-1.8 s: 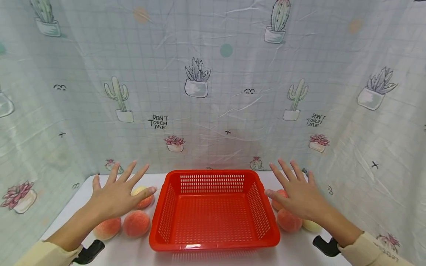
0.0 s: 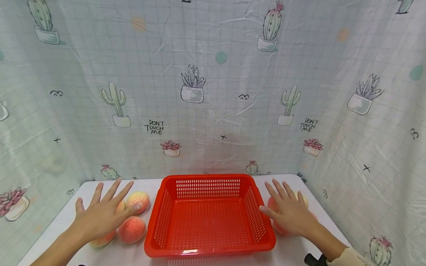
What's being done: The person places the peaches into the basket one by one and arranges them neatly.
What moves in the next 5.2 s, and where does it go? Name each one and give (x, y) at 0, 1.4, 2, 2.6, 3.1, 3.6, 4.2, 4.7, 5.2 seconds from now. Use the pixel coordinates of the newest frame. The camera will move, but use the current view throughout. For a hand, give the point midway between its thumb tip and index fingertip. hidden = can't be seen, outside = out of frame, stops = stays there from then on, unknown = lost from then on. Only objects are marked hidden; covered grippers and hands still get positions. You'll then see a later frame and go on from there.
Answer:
pink-orange peach: (102, 234) (102, 234) (102, 234) (102, 234) (102, 231) (103, 231) (101, 227) (104, 222) (110, 214)
left hand: (134, 194) (115, 201) (103, 207) (98, 216) (100, 224) (102, 225) (102, 220) (104, 216) (111, 210)

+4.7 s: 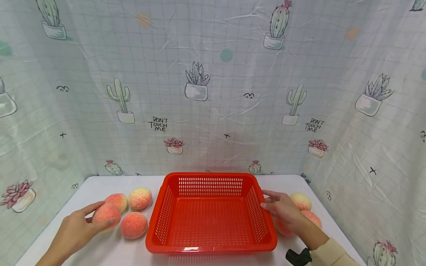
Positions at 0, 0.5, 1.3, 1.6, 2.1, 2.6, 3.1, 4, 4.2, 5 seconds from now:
pink-orange peach: (107, 217) (112, 209) (122, 203) (125, 200) (136, 195) (141, 192) (149, 189) (162, 187) (164, 187) (176, 187)
left hand: (107, 212) (114, 205) (123, 199) (127, 196) (136, 192) (142, 189) (150, 186) (163, 183) (165, 183) (179, 183)

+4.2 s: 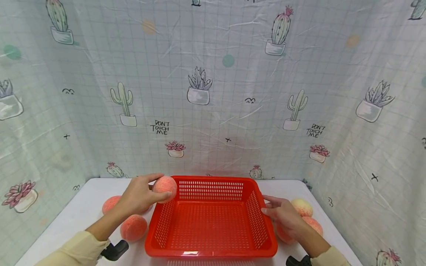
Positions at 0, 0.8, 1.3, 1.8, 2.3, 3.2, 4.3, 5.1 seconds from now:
pink-orange peach: (164, 189) (177, 189) (183, 188) (190, 187) (195, 187) (206, 186) (220, 186) (228, 188)
left hand: (166, 185) (179, 186) (186, 185) (192, 185) (198, 184) (211, 185) (224, 185) (232, 186)

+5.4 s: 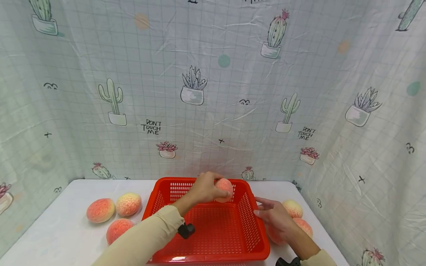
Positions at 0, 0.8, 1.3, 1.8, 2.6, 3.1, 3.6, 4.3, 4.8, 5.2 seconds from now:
pink-orange peach: (223, 190) (228, 194) (231, 196) (230, 197) (231, 201) (232, 204) stops
left hand: (227, 190) (232, 196) (235, 195) (234, 195) (235, 198) (234, 202) (234, 202) (234, 206) (234, 205) (232, 201)

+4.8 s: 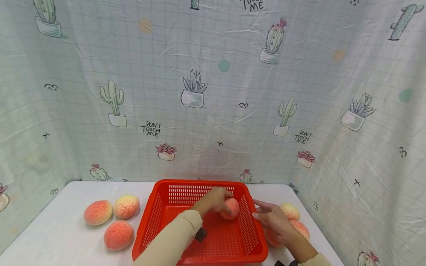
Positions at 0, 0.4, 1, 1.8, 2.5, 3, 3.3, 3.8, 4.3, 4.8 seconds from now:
reddish-pink peach: (119, 235) (119, 235) (119, 235) (119, 235) (119, 235) (119, 235) (118, 234) (117, 234) (119, 230) (118, 224)
left hand: (232, 207) (230, 203) (220, 191) (156, 182) (119, 211) (119, 225) (123, 229) (121, 229) (122, 226) (122, 220)

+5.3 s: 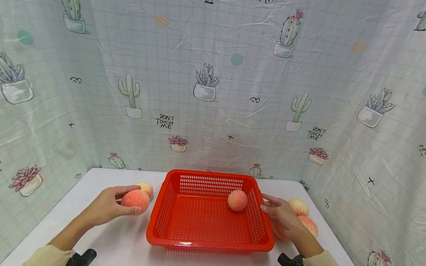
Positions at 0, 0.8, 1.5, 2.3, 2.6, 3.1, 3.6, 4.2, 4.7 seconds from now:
reddish-pink peach: (135, 202) (142, 192) (157, 187) (167, 187) (171, 186) (180, 185) (186, 184) (193, 183) (198, 183)
left hand: (139, 199) (146, 190) (161, 184) (171, 185) (174, 185) (184, 184) (190, 183) (196, 181) (201, 182)

